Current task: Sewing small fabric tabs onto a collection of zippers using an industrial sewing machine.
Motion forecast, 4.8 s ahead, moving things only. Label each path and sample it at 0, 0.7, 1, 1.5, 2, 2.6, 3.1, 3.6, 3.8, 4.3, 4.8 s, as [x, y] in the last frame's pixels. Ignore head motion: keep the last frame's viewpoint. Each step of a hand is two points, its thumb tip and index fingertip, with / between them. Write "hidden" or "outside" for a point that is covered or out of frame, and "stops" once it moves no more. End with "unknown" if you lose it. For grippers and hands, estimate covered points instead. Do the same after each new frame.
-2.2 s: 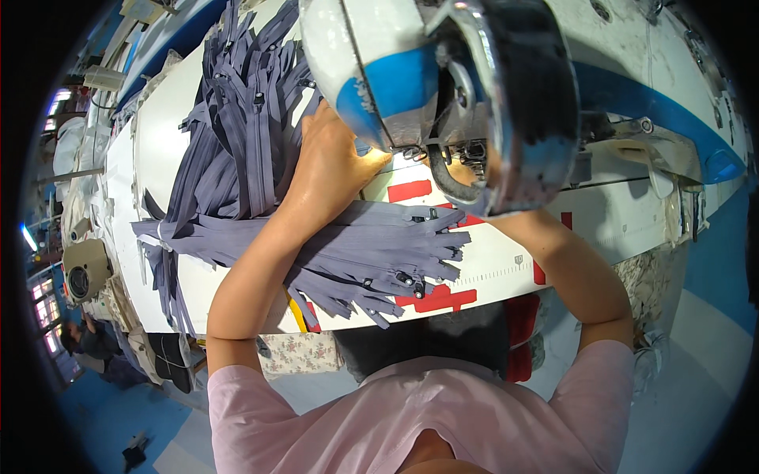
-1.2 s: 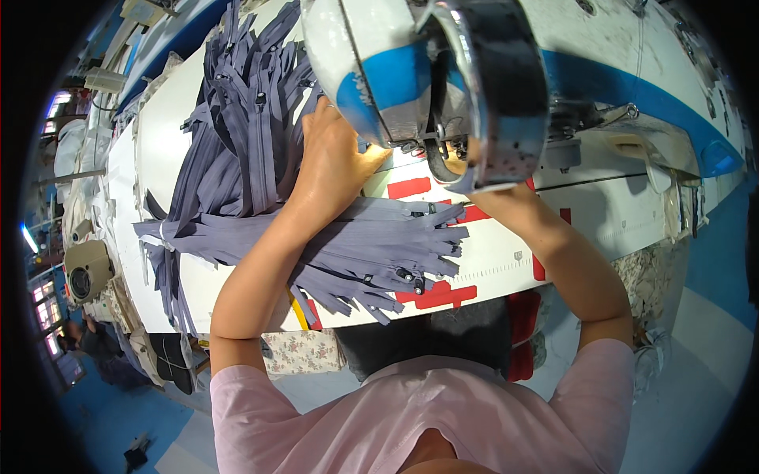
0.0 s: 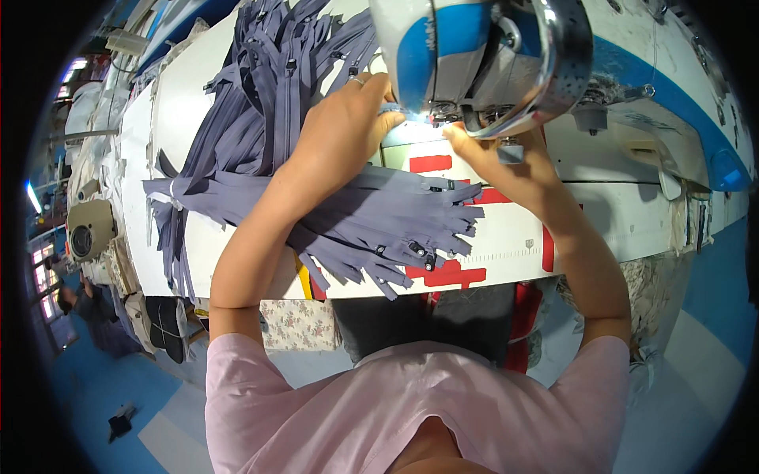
grey-purple zipper: hidden [425, 180] [437, 181] [445, 142] [428, 140] [434, 138] [435, 140] [436, 138] [437, 139] [405, 135] [393, 124]
left hand: [390, 118]/[382, 96] [406, 201]/[415, 176] [424, 175]/[425, 169] [433, 136]/[408, 133] [418, 150]/[417, 135] [416, 142]/[411, 134] [420, 147]/[414, 137] [424, 144]/[414, 134] [425, 147]/[412, 138] [421, 136]/[406, 132] [408, 127]/[402, 117]
right hand: [470, 140]/[478, 143] [448, 182]/[447, 170] [448, 198]/[449, 164] [459, 161]/[457, 132] [457, 159]/[458, 136] [461, 148]/[459, 128] [462, 154]/[451, 133] [455, 141]/[452, 126] [455, 141]/[458, 136] [459, 142]/[463, 129] [461, 147]/[451, 117]

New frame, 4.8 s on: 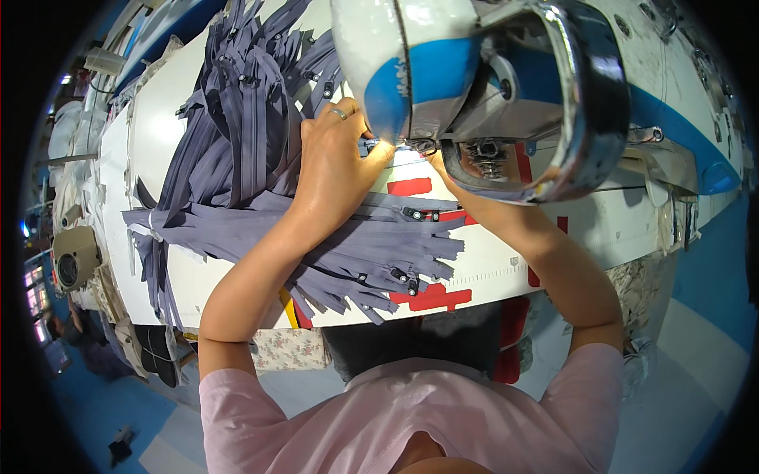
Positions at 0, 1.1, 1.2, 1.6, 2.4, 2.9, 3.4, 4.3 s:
left hand: [385, 148]/[378, 137] [377, 158]/[370, 142] [378, 156]/[372, 138] [382, 149]/[377, 130] [381, 148]/[375, 128] [383, 146]/[377, 127] [358, 141]/[361, 119] [371, 158]/[355, 148]
right hand: [440, 164]/[428, 134] [439, 186]/[436, 155] [439, 186]/[436, 154] [436, 165]/[435, 139] [442, 158]/[439, 141] [443, 157]/[442, 144] [468, 165]/[470, 160] [438, 180]/[443, 156]

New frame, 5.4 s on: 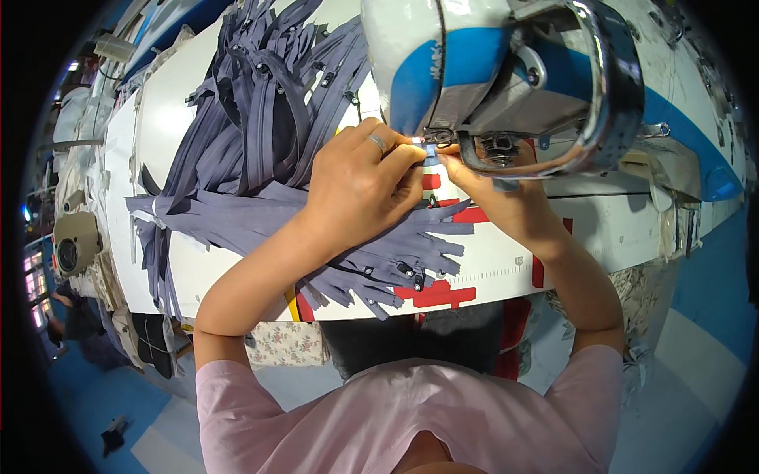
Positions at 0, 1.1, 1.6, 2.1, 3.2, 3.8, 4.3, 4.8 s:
grey-purple zipper: [429, 153] [424, 155] [383, 145] [376, 138] [376, 137] [377, 137] [380, 140] [293, 81]
left hand: [412, 172]/[411, 159] [409, 161]/[398, 150] [396, 154]/[375, 143] [387, 141]/[387, 122] [390, 139]/[387, 120] [386, 142]/[380, 126] [391, 139]/[382, 123] [283, 80]/[286, 66]
right hand: [457, 170]/[442, 151] [450, 160]/[456, 150] [455, 161]/[453, 152] [442, 156]/[450, 152] [455, 162]/[449, 146] [453, 167]/[446, 141] [450, 163]/[449, 136] [433, 167]/[431, 142]

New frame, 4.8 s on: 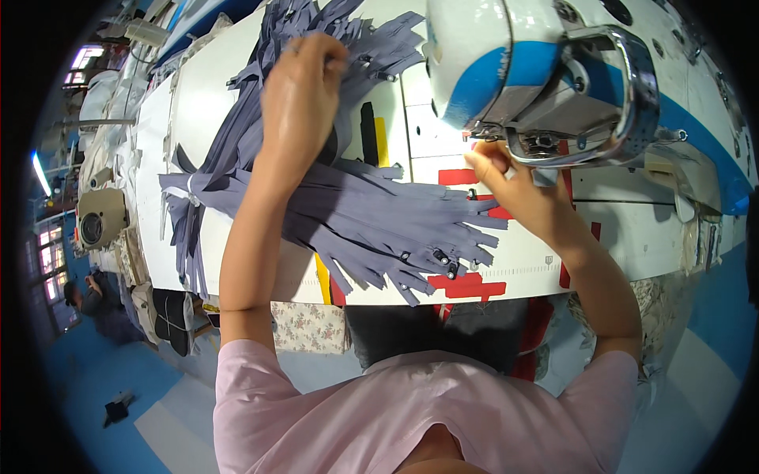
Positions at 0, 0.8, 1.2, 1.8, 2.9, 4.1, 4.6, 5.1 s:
tied bundle of grey-purple zippers: [311, 190] [306, 203] [314, 195] [302, 182] [256, 196] [295, 158] stops
grey-purple zipper: hidden hidden hidden hidden [420, 145] [406, 128] [401, 49] [401, 49]
left hand: [333, 67]/[337, 54] [355, 156]/[349, 143] [375, 118]/[381, 107] [257, 84]/[269, 62] [362, 173]/[368, 152] [389, 120]/[383, 116] [431, 169]/[418, 160] [429, 177]/[417, 174]
right hand: [475, 162]/[473, 138] [445, 229]/[450, 214] [442, 219]/[460, 225] [424, 186]/[420, 178] [444, 212]/[439, 202] [486, 170]/[480, 149] [453, 164]/[444, 165] [444, 175]/[448, 177]

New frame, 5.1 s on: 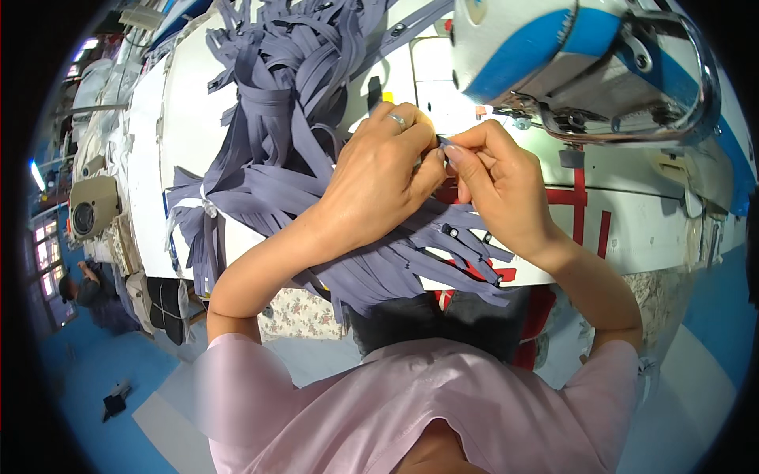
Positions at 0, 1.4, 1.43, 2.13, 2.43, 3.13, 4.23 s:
grey-purple zipper: [442, 145] [475, 138] [475, 138] [440, 122] [438, 123] [430, 112] [424, 109]
left hand: [435, 157]/[421, 154] [453, 146]/[450, 135] [454, 146]/[451, 134] [457, 137]/[450, 118] [453, 132]/[434, 118] [443, 118]/[445, 99] [436, 119]/[439, 99]
right hand: [451, 155]/[455, 158] [503, 152]/[507, 140] [500, 151]/[504, 138] [493, 136]/[491, 118] [489, 140]/[492, 124] [488, 144]/[490, 115] [501, 131]/[500, 125]

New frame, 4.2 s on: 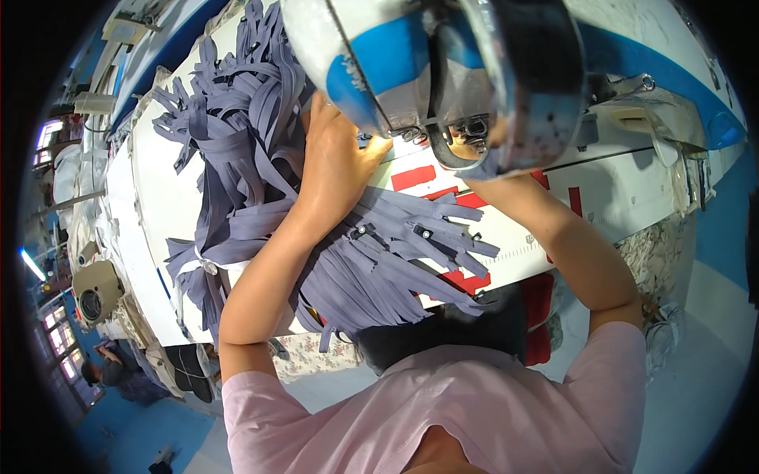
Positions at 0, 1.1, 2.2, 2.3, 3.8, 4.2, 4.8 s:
grey-purple zipper: hidden hidden [393, 215] [392, 213] [400, 156] [397, 155] [411, 154]
left hand: [380, 144]/[377, 124] [383, 148]/[375, 124] [380, 224]/[375, 196] [379, 225]/[374, 197] [393, 170]/[385, 144] [386, 172]/[378, 144] [392, 167]/[379, 155]
right hand: [446, 138]/[441, 133] [448, 141]/[446, 134] [433, 219]/[428, 207] [434, 217]/[426, 207] [444, 164]/[448, 153] [440, 162]/[451, 150] [448, 160]/[442, 149]

